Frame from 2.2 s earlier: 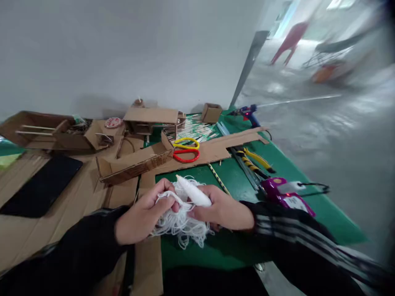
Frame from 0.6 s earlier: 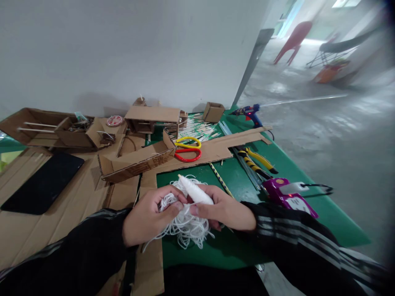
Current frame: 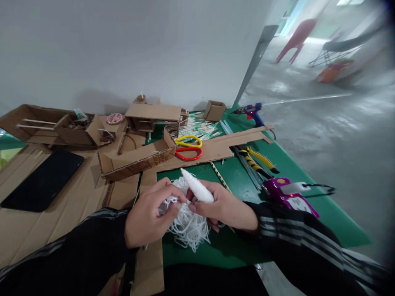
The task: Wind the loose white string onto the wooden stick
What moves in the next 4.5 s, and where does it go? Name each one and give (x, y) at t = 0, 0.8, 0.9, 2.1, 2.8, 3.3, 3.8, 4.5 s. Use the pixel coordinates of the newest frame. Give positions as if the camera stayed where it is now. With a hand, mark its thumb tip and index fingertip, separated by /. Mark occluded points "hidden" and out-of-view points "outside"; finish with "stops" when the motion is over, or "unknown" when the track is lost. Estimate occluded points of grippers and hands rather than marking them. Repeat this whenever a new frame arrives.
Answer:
wooden stick wound with white string: (197, 188) (203, 180) (203, 180) (197, 196) (198, 192) (199, 191) (202, 187) (204, 185)
left hand: (179, 203)/(185, 203) (181, 220)/(185, 224) (180, 218)/(184, 220) unknown
right hand: (186, 206)/(189, 199) (188, 198)/(195, 193) (189, 198)/(196, 193) (190, 217)/(186, 206) (187, 212)/(191, 205) (187, 209)/(191, 204) (190, 208)/(194, 202) (190, 204)/(194, 199)

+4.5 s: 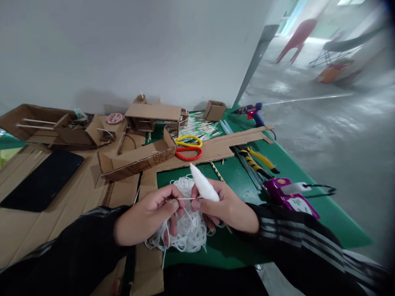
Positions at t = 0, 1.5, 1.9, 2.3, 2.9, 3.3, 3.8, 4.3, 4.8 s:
wooden stick wound with white string: (204, 185) (201, 187) (197, 189) (201, 185) (201, 184) (200, 186) (208, 180) (199, 191) (196, 194)
left hand: (183, 201)/(181, 207) (180, 210)/(183, 206) (182, 212)/(184, 203) (181, 196)/(181, 200) (177, 199)/(183, 202) (189, 207)/(185, 200) (184, 202)/(176, 203) (189, 205)/(183, 205) (189, 206)/(183, 206)
right hand: (190, 204)/(194, 199) (187, 210)/(192, 199) (185, 210)/(187, 201) (188, 204)/(194, 199) (190, 204)/(194, 198) (189, 205)/(192, 199) (194, 197)/(194, 189) (185, 209)/(188, 203) (185, 207)/(187, 207)

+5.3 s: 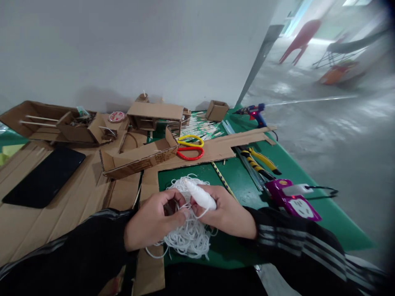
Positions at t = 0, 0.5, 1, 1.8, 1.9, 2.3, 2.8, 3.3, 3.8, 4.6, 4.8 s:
wooden stick wound with white string: (200, 195) (204, 191) (203, 191) (219, 184) (219, 183) (231, 181) (244, 176) (240, 176) (211, 180) (184, 160) (189, 155)
tangled pile of white string: (188, 229) (186, 223) (186, 223) (187, 221) (187, 221) (187, 221) (186, 218) (189, 218) (190, 231) (187, 218) (187, 216)
left hand: (188, 210)/(184, 210) (182, 199)/(180, 195) (175, 193)/(174, 194) (180, 189)/(177, 190) (179, 188)/(176, 190) (181, 188)/(177, 190) (177, 194)/(180, 187) (182, 232)/(180, 216) (214, 186)/(211, 172) (181, 159)/(178, 158) (177, 160)/(177, 174)
right hand: (192, 210)/(194, 210) (197, 209)/(197, 206) (195, 208)/(198, 207) (202, 197)/(197, 192) (203, 196)/(200, 194) (218, 198)/(213, 198) (231, 190)/(226, 190) (225, 188)/(220, 186) (204, 188)/(205, 170) (218, 171)/(213, 173) (223, 162)/(219, 160)

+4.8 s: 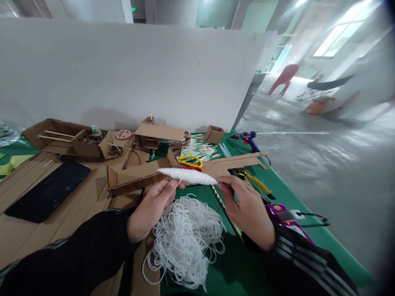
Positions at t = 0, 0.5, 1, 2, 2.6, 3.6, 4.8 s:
wooden stick wound with white string: (189, 176) (191, 174) (182, 181) (178, 184) (179, 181) (181, 184) (183, 185)
left hand: (179, 181)/(178, 194) (182, 188)/(185, 203) (180, 188)/(185, 202) (182, 189)/(185, 183) (180, 185)/(182, 184) (175, 184)/(176, 175) (175, 186)/(176, 171)
right hand: (220, 185)/(215, 182) (224, 181)/(220, 181) (219, 192)/(215, 191) (218, 191)/(216, 197) (216, 195)/(215, 203) (216, 194)/(215, 194) (222, 192)/(219, 199)

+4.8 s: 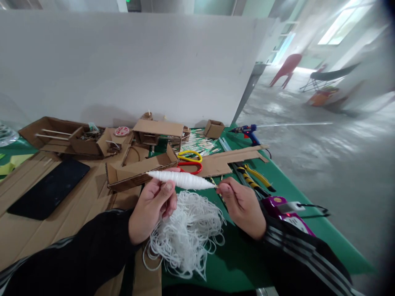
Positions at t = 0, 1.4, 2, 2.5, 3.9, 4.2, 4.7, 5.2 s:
tangled pile of white string: (186, 231) (187, 232) (187, 231) (187, 231) (186, 228) (186, 228) (186, 227) (188, 223)
left hand: (174, 181)/(175, 166) (175, 184)/(182, 172) (174, 181)/(179, 169) (172, 182)/(175, 167) (168, 176)/(172, 162) stops
right hand: (221, 186)/(218, 192) (220, 189)/(220, 193) (218, 186)/(217, 188) (219, 188)/(216, 190) (214, 190)/(215, 193) (214, 190)/(213, 187) (217, 188)/(216, 188) (217, 187)/(215, 188)

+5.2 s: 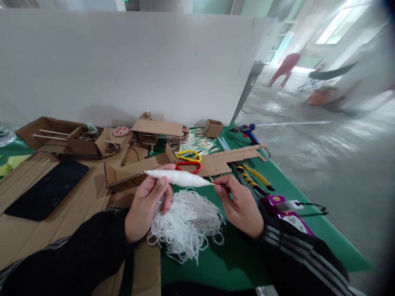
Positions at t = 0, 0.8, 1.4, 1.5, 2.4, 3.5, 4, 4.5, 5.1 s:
wooden stick wound with white string: (178, 178) (177, 182) (174, 182) (175, 183) (174, 181) (174, 182) (175, 183) (173, 182) (170, 182)
left hand: (166, 176)/(170, 162) (172, 185)/(177, 169) (173, 187)/(178, 171) (173, 187)/(177, 171) (172, 185)/(175, 168) (172, 184)/(176, 168) stops
right hand: (216, 187)/(214, 188) (215, 191)/(212, 188) (215, 191)/(213, 189) (217, 189)/(215, 190) (216, 190)/(214, 192) (212, 192)/(211, 190) (212, 193)/(211, 192) (214, 189)/(212, 189) (211, 193)/(210, 197)

